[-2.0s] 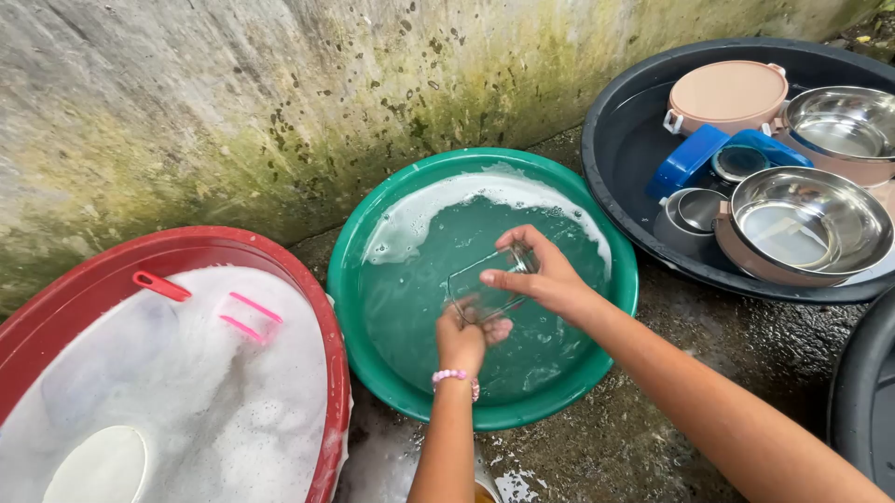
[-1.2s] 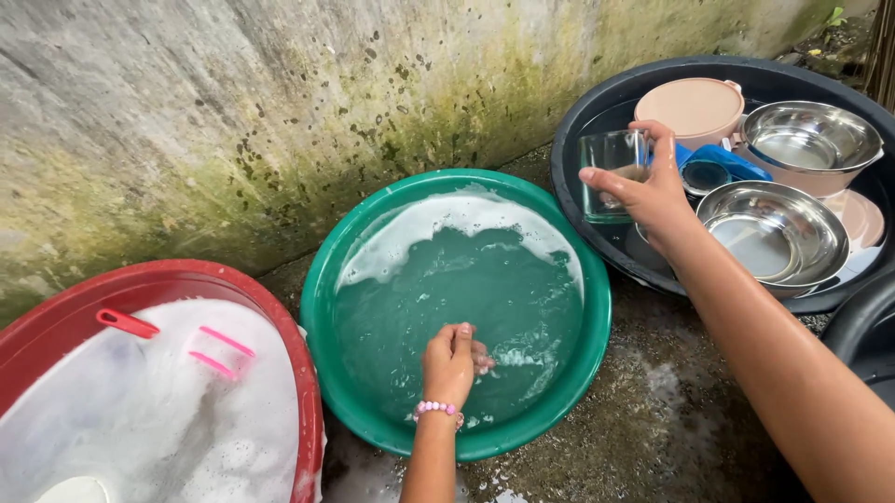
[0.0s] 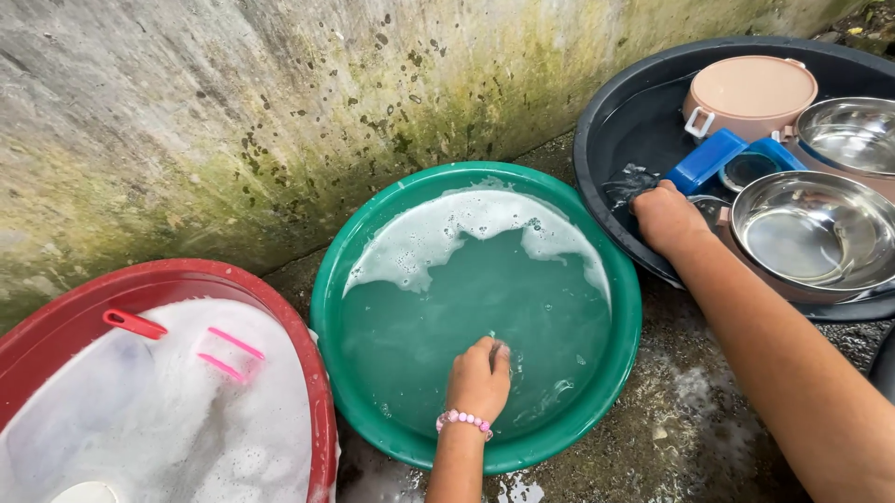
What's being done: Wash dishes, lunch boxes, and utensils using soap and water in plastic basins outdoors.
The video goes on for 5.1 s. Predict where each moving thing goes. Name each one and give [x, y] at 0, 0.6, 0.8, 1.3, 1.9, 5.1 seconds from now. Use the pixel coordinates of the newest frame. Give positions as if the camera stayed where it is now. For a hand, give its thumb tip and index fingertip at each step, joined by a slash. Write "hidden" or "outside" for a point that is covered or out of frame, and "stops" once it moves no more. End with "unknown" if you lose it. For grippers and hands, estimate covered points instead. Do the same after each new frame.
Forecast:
left hand: [503, 348]/[501, 349] [512, 400]/[521, 355] [515, 403]/[529, 347] [437, 336]/[442, 295] [334, 344]/[333, 311] [457, 494]/[451, 496]
right hand: [648, 215]/[637, 214] [599, 181]/[603, 179] [516, 253]/[510, 234] [504, 311]/[480, 260] [494, 321]/[476, 293] [293, 412]/[292, 363]

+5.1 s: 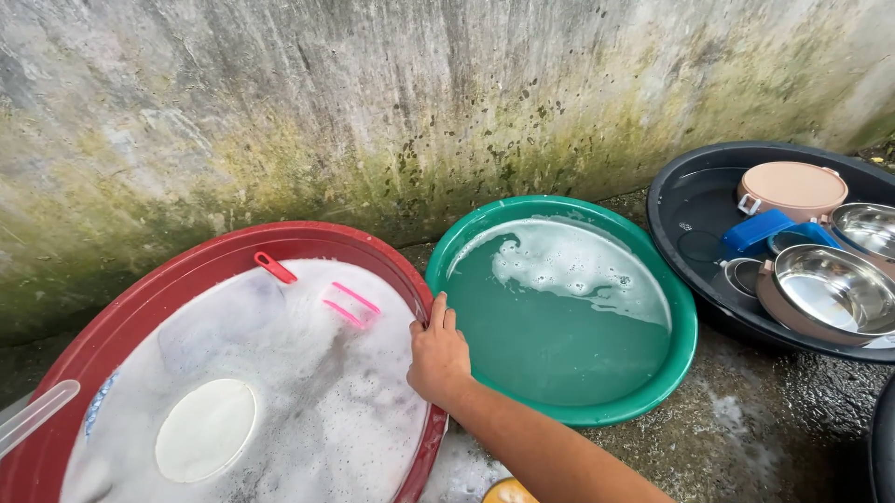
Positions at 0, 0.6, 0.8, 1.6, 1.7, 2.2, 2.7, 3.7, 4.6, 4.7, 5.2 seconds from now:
clear drinking glass: [699, 247] [699, 247] [699, 247] [699, 247] [699, 247] [699, 247] [699, 247] [699, 247] [723, 252] [715, 254] [703, 254]
left hand: [501, 491]/[495, 492] [533, 384]/[531, 370] [511, 371]/[513, 371] [509, 385]/[511, 378] [531, 378]/[528, 380] [684, 329]/[684, 307] [708, 291]/[704, 283] [718, 285]/[704, 281] [724, 283]/[727, 282] [717, 283]/[723, 285] [712, 287]/[715, 287]
right hand: [424, 369]/[424, 329] [620, 360]/[609, 329] [650, 384]/[626, 356] [621, 380]/[599, 361] [624, 381]/[598, 355] [708, 326]/[701, 300] [717, 313]/[713, 317] [703, 295]/[678, 301] [751, 270]/[705, 268] [743, 272]/[697, 274] [731, 273]/[687, 286]

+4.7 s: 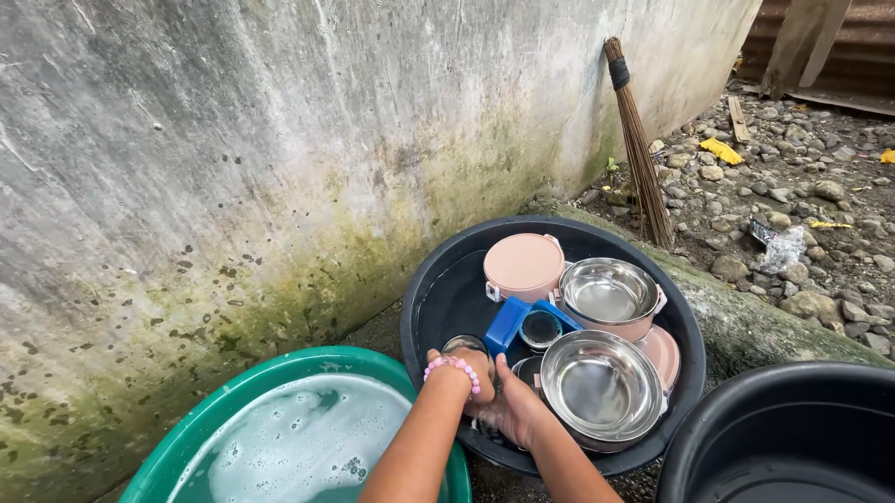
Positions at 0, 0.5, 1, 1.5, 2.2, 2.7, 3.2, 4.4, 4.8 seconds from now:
clear drinking glass: [466, 354] [456, 358] [468, 362] [468, 340] [463, 358] hidden hidden [522, 286] [576, 316]
left hand: [473, 394]/[487, 384] [472, 399]/[480, 390] [480, 390]/[479, 393] [472, 357]/[471, 346] [475, 373]/[473, 359] [484, 347]/[482, 345] [493, 362]/[490, 355] [543, 315]/[538, 313] [571, 293]/[574, 290]
right hand: [503, 354]/[470, 371] [495, 358]/[471, 384] [498, 359]/[466, 377] [504, 356]/[481, 357] [510, 351]/[481, 353] [505, 327]/[487, 336] [508, 362]/[503, 310] [554, 288]/[525, 296] [600, 281]/[569, 287]

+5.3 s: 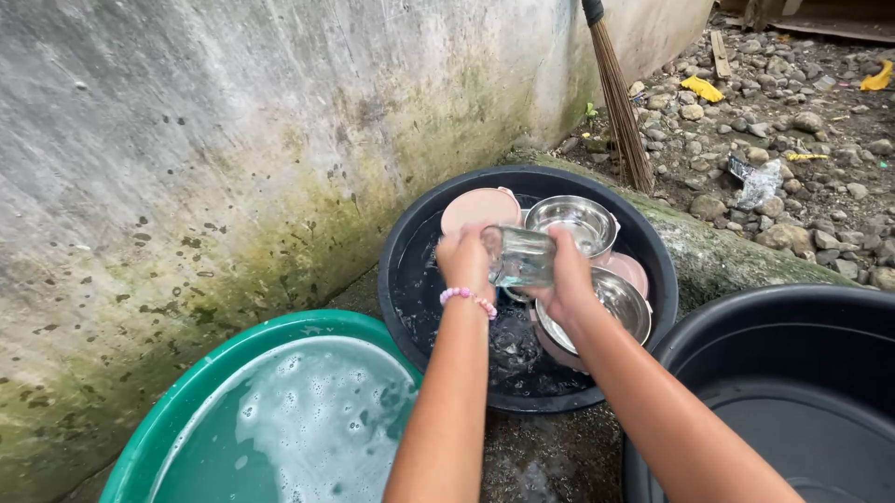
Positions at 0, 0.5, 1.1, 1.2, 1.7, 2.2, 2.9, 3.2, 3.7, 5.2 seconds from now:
clear drinking glass: [520, 257] [527, 257] [717, 373] [754, 404] [733, 337] [782, 337] [811, 399] [834, 408] [863, 360] outside
large deep black plastic basin: [776, 405] [776, 405] [776, 405] [776, 405] [776, 405] [776, 405] outside outside outside outside
left hand: [473, 228]/[486, 229] [560, 280]/[509, 222] [684, 364]/[719, 330] [729, 376]/[753, 354] [737, 366]/[757, 346] [739, 366]/[766, 347] [774, 407]/[714, 348] [797, 399]/[723, 343] [824, 314]/[735, 300] [847, 344]/[780, 306]
right hand: [544, 229]/[530, 232] [533, 257]/[505, 261] [681, 357]/[699, 319] [682, 392]/[711, 364] [867, 495]/outside outside/[649, 481] outside outside unknown

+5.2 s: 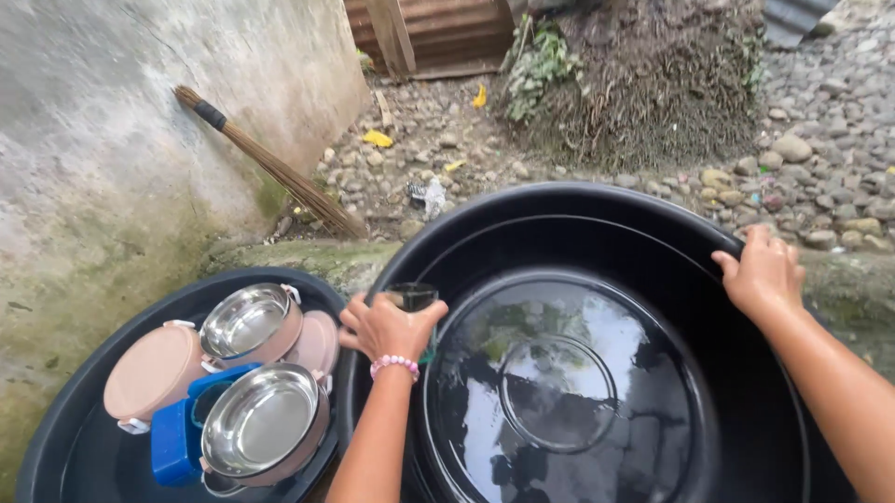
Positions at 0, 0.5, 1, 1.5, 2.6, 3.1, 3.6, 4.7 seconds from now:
clear drinking glass: [413, 316] [407, 402] [420, 432] [427, 482] stops
large deep black plastic basin: [585, 363] [580, 386] [561, 390] stops
pink lunch box bowl with steel lining: [264, 423] [264, 423] [264, 423] [264, 423] [264, 423] [264, 423] [254, 413] [238, 382]
left hand: [439, 309]/[400, 304] [438, 408]/[441, 375] [444, 432]/[439, 406] [375, 440]/[387, 361] [366, 443]/[339, 381] [352, 422]/[334, 383] [283, 437]/[282, 405] [262, 436]/[263, 404]
right hand: [713, 254]/[748, 230] [687, 296]/[709, 259] [528, 419]/[520, 371] outside/[435, 412] outside/[438, 451] [435, 435]/[415, 392] [290, 444]/[293, 426] [294, 374]/[279, 333]

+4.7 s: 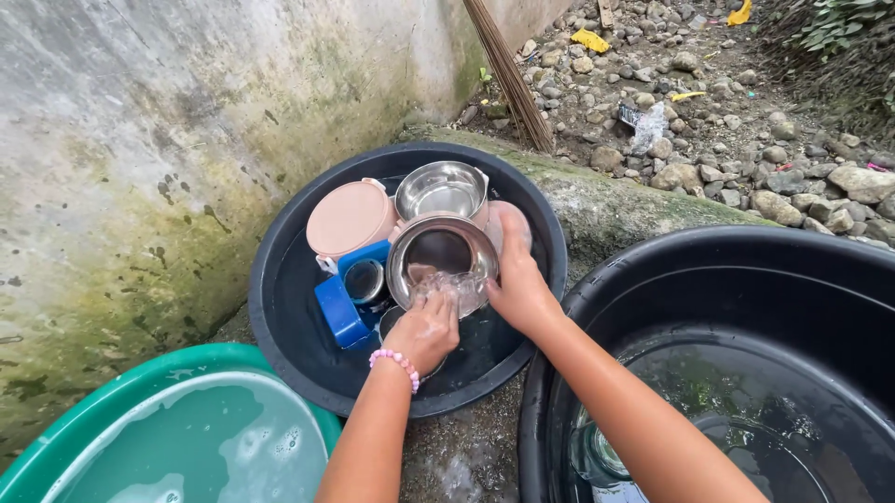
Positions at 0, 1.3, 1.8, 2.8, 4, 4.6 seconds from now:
pink lunch box bowl with steel lining: [442, 265] [464, 267] [428, 276] [432, 300] [407, 267] [617, 263]
left hand: [443, 324]/[449, 293] [468, 335]/[467, 297] [389, 323]/[383, 277] [435, 308]/[429, 295] [414, 284]/[418, 278] [524, 251]/[518, 226]
right hand: [492, 276]/[492, 227] [484, 256]/[497, 253] [432, 272]/[465, 235] [482, 293]/[481, 294] [418, 277]/[456, 234] [666, 241]/[675, 203]

